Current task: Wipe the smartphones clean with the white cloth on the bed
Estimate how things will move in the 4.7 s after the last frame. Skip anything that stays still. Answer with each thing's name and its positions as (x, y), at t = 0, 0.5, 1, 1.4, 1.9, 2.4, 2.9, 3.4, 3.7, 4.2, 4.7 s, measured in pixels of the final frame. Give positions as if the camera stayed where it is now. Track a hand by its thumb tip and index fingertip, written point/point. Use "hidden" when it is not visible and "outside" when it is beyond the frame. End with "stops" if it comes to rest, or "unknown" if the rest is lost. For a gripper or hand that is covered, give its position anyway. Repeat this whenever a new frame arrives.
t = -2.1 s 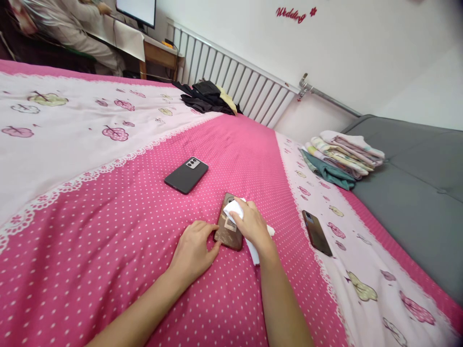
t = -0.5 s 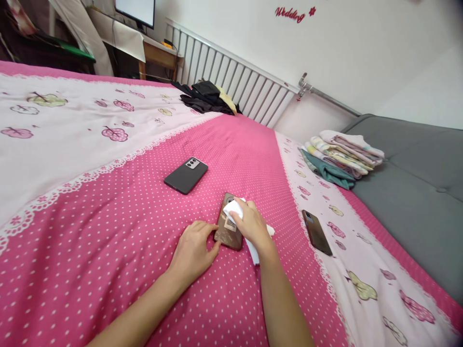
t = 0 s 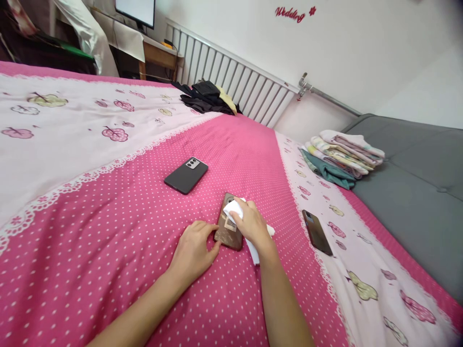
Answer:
white cloth: (234, 209) (234, 209) (234, 210) (242, 219) (229, 232) (237, 212) (243, 241) (224, 227) (225, 212) (241, 218) (230, 237)
left hand: (216, 240)/(220, 231) (216, 240)/(220, 231) (216, 240)/(219, 231) (217, 239)/(219, 231) (216, 239)/(219, 231) (217, 239)/(219, 229) (216, 241)/(219, 227) (213, 238)/(216, 221) stops
right hand: (233, 211)/(235, 198) (233, 211)/(235, 197) (232, 211)/(235, 198) (238, 222)/(243, 206) (226, 236)/(227, 220) (235, 210)/(239, 201) (243, 238)/(244, 230) (222, 228)/(221, 221) (222, 213)/(223, 204) (239, 216)/(241, 208) (229, 239)/(226, 230)

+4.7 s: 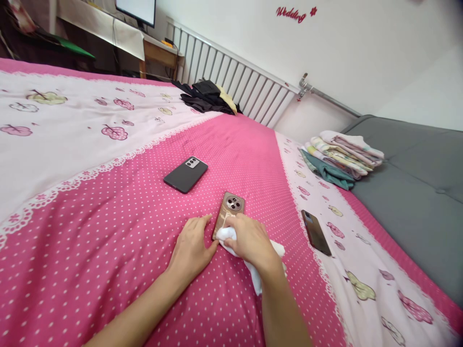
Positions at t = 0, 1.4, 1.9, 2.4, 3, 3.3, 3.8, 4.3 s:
white cloth: (229, 236) (243, 233) (229, 235) (224, 225) (229, 217) (238, 229) (235, 239) (224, 229)
right hand: (228, 239)/(225, 229) (242, 233)/(241, 223) (227, 239)/(225, 228) (221, 227)/(222, 219) (226, 216)/(229, 209) (234, 219)/(236, 211) (234, 242)/(231, 230) (222, 230)/(222, 222)

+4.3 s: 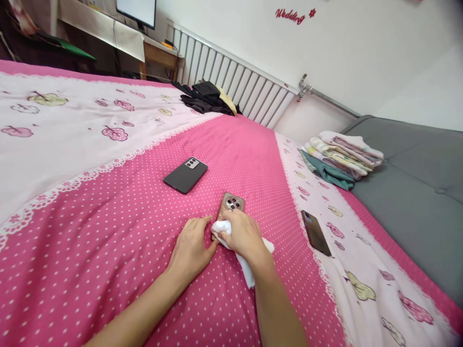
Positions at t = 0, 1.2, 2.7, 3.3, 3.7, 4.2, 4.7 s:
white cloth: (224, 229) (234, 238) (241, 231) (230, 236) (229, 218) (243, 227) (237, 240)
right hand: (222, 230)/(221, 223) (234, 240)/(232, 229) (239, 231)/(239, 221) (226, 240)/(222, 229) (225, 219)/(226, 210) (240, 226)/(240, 218) (234, 246)/(232, 232)

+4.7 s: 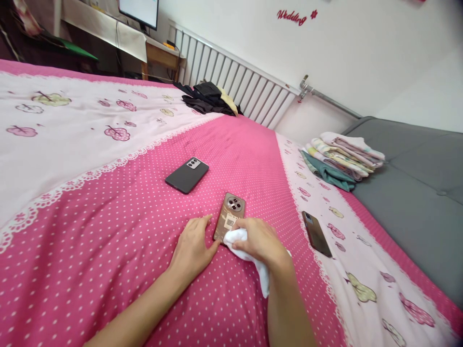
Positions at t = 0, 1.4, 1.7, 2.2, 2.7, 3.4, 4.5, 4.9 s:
white cloth: (238, 240) (247, 214) (244, 202) (232, 196) (230, 218) (241, 245) (247, 222) (229, 230)
right hand: (235, 246)/(233, 232) (250, 215)/(247, 204) (250, 205)/(246, 196) (241, 202)/(231, 193) (238, 222)/(225, 213) (256, 247)/(238, 245) (254, 225)/(245, 222) (240, 235)/(228, 233)

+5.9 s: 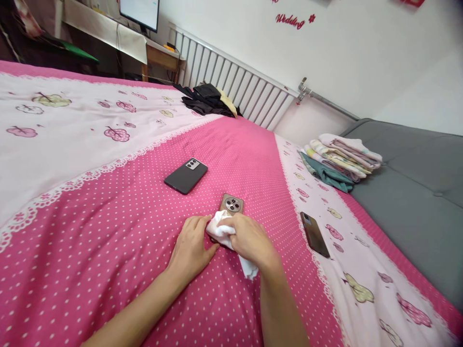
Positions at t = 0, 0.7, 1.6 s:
white cloth: (222, 229) (247, 231) (234, 221)
right hand: (227, 233)/(218, 232) (251, 236)/(242, 230) (237, 224)/(233, 220)

